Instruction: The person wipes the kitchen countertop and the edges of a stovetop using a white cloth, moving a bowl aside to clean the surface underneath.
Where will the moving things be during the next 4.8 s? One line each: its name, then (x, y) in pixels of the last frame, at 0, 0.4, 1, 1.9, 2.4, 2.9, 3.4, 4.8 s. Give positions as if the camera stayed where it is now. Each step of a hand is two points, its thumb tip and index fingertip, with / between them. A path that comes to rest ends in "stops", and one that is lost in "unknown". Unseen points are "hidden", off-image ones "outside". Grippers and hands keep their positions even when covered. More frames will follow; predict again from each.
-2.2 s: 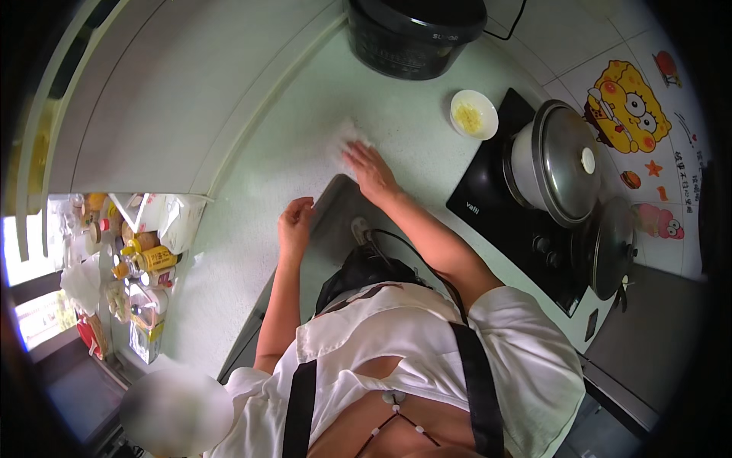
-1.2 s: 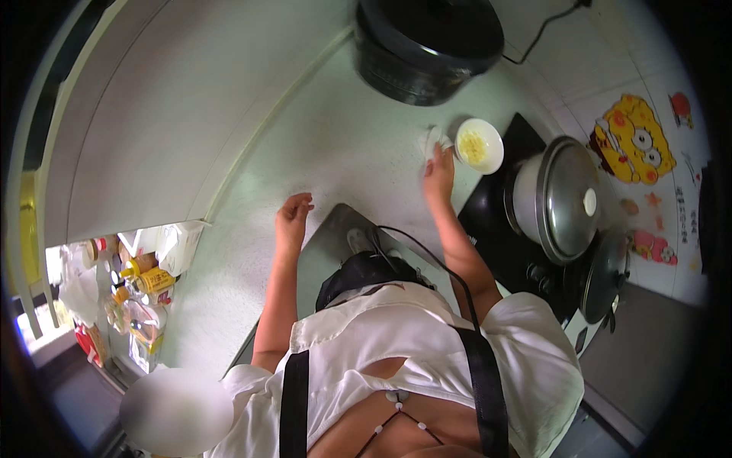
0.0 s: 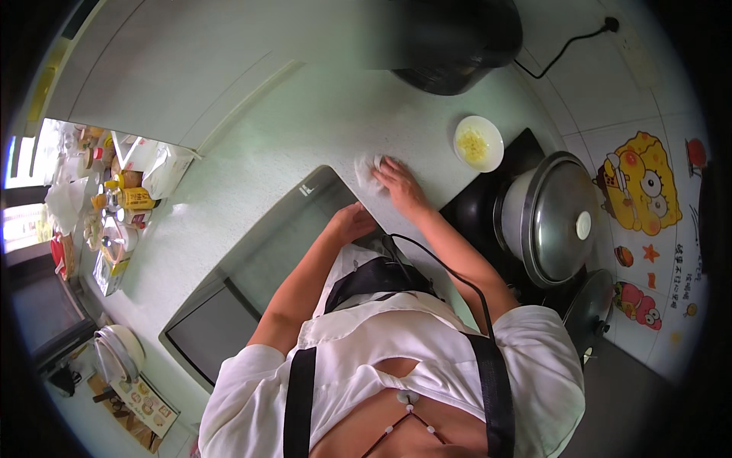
white cloth: (368, 173) (428, 181) (436, 195) (375, 150) (431, 168) (369, 59) (340, 52) (339, 50)
white bowl with yellow food: (478, 143) (478, 143) (471, 141) (212, 201) (200, 182) stops
left hand: (361, 204)/(370, 208) (357, 186)/(358, 181) (447, 142)/(444, 130) (216, 220)/(213, 218) (263, 175)/(271, 172) (302, 94)/(309, 91) (262, 116)/(267, 114) (241, 142)/(247, 138)
right hand: (386, 184)/(373, 171) (450, 195)/(442, 180) (444, 218)/(444, 200) (387, 166)/(379, 148) (437, 186)/(445, 171) (370, 76)/(375, 59) (332, 65)/(334, 60) (323, 69)/(328, 57)

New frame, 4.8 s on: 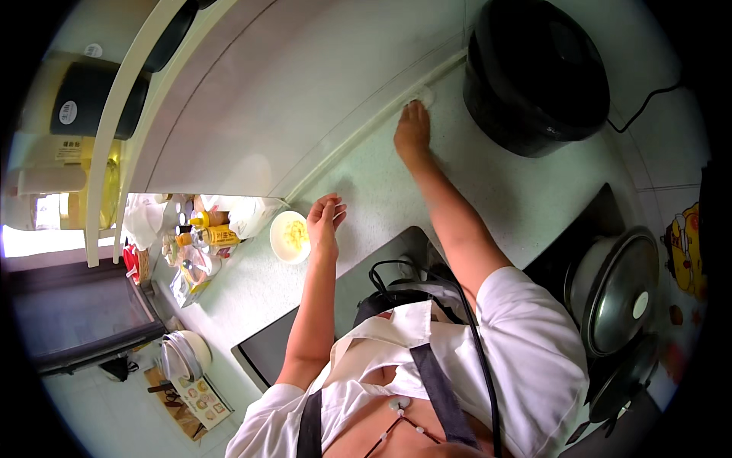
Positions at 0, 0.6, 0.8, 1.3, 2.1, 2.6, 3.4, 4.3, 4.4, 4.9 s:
white cloth: (420, 97) (418, 170) (464, 182) (581, 165) (535, 197) (605, 195) (561, 238) (532, 236) (508, 250) (570, 194)
left hand: (330, 200)/(335, 195) (367, 195)/(372, 191) (388, 196)/(395, 192) (438, 193)/(445, 192) (478, 189)/(484, 183) (484, 194)/(491, 191) (463, 218)/(470, 217) (447, 212)/(452, 210) (442, 208)/(448, 206) (429, 199)/(436, 198)
right hand: (405, 118)/(408, 105) (416, 199)/(412, 186) (458, 211)/(455, 192) (571, 178)/(579, 166) (534, 226)/(535, 208) (591, 193)/(602, 194) (544, 251)/(559, 242) (512, 255)/(525, 241) (492, 276)/(503, 259) (554, 213)/(564, 198)

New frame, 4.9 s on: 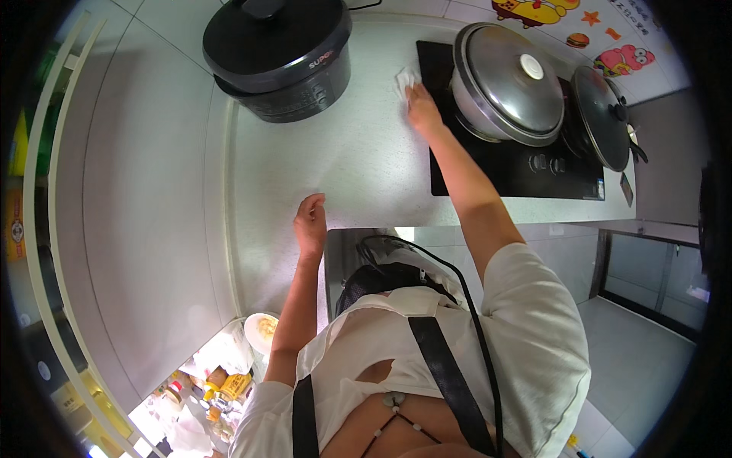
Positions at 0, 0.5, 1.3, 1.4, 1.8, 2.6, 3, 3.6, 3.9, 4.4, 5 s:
white cloth: (407, 80) (405, 93) (407, 207) (411, 225) (482, 192) (447, 151) (515, 167) (375, 125) (303, 185) (341, 226) (469, 214)
left hand: (317, 204)/(321, 197) (333, 209)/(339, 204) (395, 216)/(407, 216) (397, 214)/(411, 213) (381, 219)/(392, 216) (376, 225)/(385, 221) (377, 223)/(387, 219) (341, 258)/(348, 250) (339, 263)/(343, 256) (341, 248)/(347, 239) (430, 233)/(434, 226)
right hand: (412, 104)/(407, 87) (410, 116)/(403, 98) (425, 220)/(409, 209) (428, 223)/(417, 213) (492, 212)/(483, 202) (458, 165)/(454, 148) (518, 179)/(518, 163) (384, 137)/(372, 123) (322, 190)/(304, 187) (363, 232)/(350, 227) (490, 221)/(480, 217)

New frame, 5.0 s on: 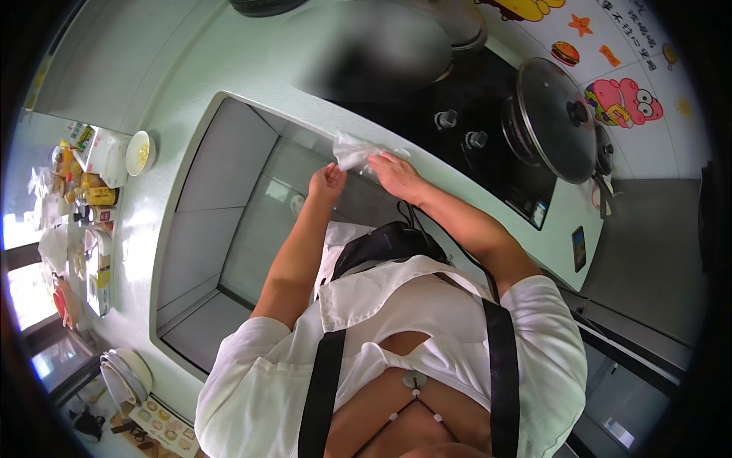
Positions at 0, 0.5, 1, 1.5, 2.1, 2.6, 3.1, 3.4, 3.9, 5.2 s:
white cloth: (358, 152) (445, 198) (441, 155) (389, 111) (358, 51) (415, 96) (365, 96) (365, 68) (421, 107) (325, 90)
left hand: (324, 168)/(330, 163) (355, 175)/(363, 172) (337, 170)/(346, 167) (310, 153)/(318, 149) (275, 128)/(283, 125) (314, 129)/(324, 127) (304, 151)/(314, 147) (291, 154)/(300, 150) (314, 139)/(321, 137) (281, 147)/(288, 144)
right hand: (379, 172)/(371, 163) (465, 225)/(459, 214) (464, 171)/(453, 169) (386, 142)/(387, 121) (341, 71)/(353, 55) (397, 109)/(415, 95) (370, 114)/(369, 106) (373, 84)/(370, 71) (422, 118)/(424, 109) (330, 99)/(331, 86)

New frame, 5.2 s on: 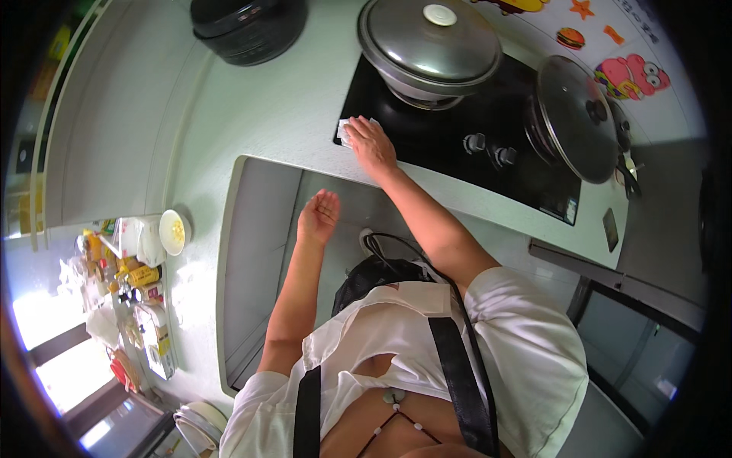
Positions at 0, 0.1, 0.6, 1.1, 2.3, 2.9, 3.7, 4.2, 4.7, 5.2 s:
white cloth: (347, 131) (372, 128) (463, 160) (522, 173) (499, 149) (493, 149) (499, 139) (467, 137) stops
left hand: (316, 196)/(323, 192) (326, 189)/(333, 186) (394, 182)/(405, 180) (431, 182)/(440, 180) (413, 160)/(423, 159) (407, 147)/(416, 146) (405, 151)/(415, 149) (392, 155)/(401, 153) stops
right hand: (354, 139)/(351, 125) (376, 139)/(376, 122) (467, 172)/(467, 155) (522, 184)/(527, 169) (504, 153)/(505, 144) (492, 157)/(500, 145) (495, 145)/(507, 142) (469, 125)/(474, 121) (463, 136)/(467, 129) (474, 124)/(482, 122)

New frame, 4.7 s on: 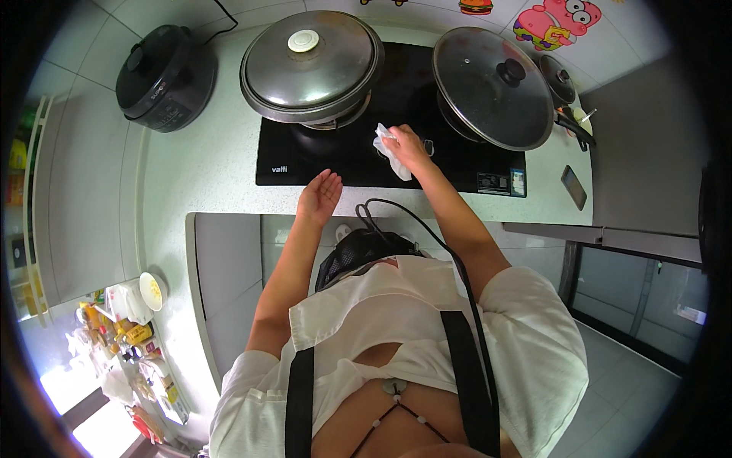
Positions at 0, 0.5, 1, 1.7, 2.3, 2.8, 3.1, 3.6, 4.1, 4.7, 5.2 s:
white cloth: (389, 148) (389, 143) (385, 134) (394, 153) (305, 156) (404, 165) (448, 154) (489, 156) (487, 154) (483, 153) (472, 159)
left hand: (319, 175)/(327, 170) (317, 178)/(325, 174) (318, 176)/(326, 173) (315, 173)/(323, 170) (278, 187)/(284, 182) (324, 173)/(331, 169) (341, 177)/(348, 173) (380, 172)/(387, 168) (377, 184)/(384, 179) (388, 175)/(395, 171) (375, 184)/(382, 179)
right hand: (383, 141)/(388, 132) (390, 126)/(398, 122) (384, 143)/(394, 134) (395, 164)/(406, 149) (315, 168)/(305, 157) (410, 181)/(405, 168) (449, 173)/(448, 156) (486, 163)/(488, 149) (492, 138)/(492, 128) (489, 155)/(486, 142) (472, 170)/(472, 154)

